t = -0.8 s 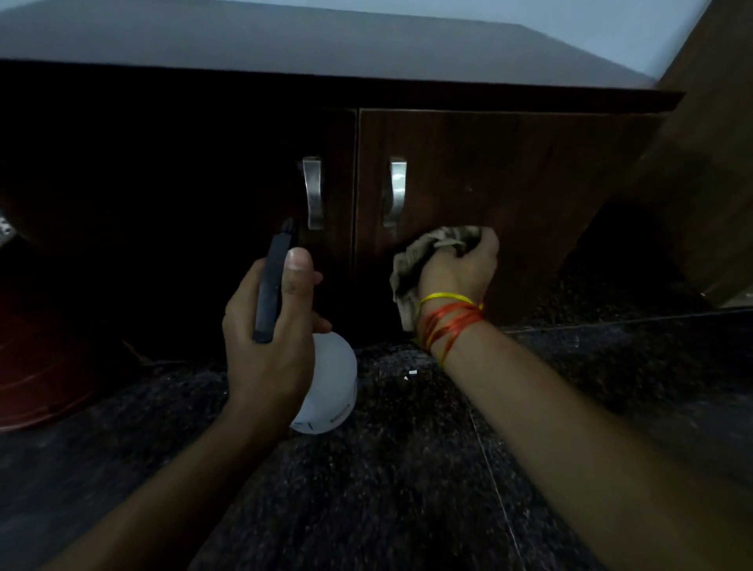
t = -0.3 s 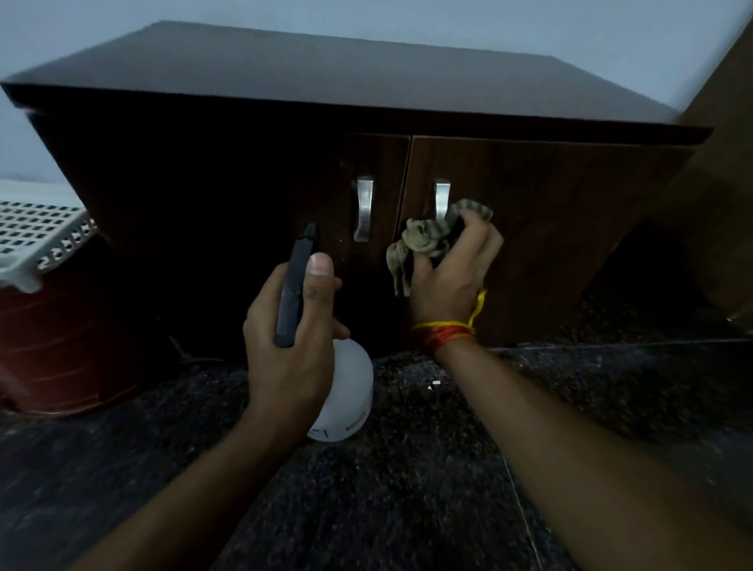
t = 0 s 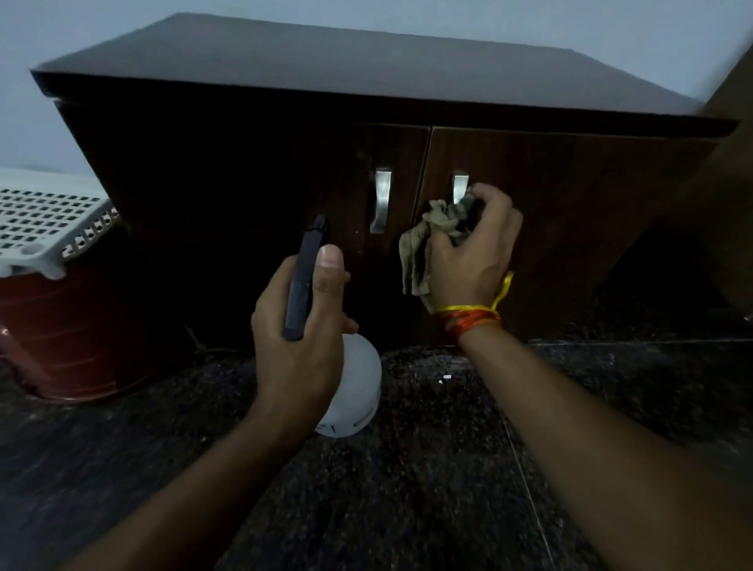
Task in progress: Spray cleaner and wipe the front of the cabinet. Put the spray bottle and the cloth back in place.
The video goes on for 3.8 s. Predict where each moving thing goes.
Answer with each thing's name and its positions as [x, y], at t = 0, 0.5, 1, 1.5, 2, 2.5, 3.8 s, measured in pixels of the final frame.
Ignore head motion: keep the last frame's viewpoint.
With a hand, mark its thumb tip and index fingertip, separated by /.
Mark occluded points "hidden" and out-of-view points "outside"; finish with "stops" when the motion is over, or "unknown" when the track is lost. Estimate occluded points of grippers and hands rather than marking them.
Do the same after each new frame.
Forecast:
white spray bottle with black nozzle: [333, 346] [291, 329] [276, 327] [291, 314] [224, 248] outside outside
olive-green cloth: [431, 233] [368, 235] [360, 226] [370, 287] [361, 276] outside outside
left hand: [328, 254]/[348, 268] [282, 234]/[305, 252] [265, 231]/[292, 245] [311, 246]/[307, 240] [250, 178]/[217, 157] outside outside
right hand: [442, 231]/[471, 191] [373, 224]/[406, 201] [367, 206]/[390, 185] [370, 276]/[388, 251] [363, 268]/[367, 229] outside outside/[34, 172]

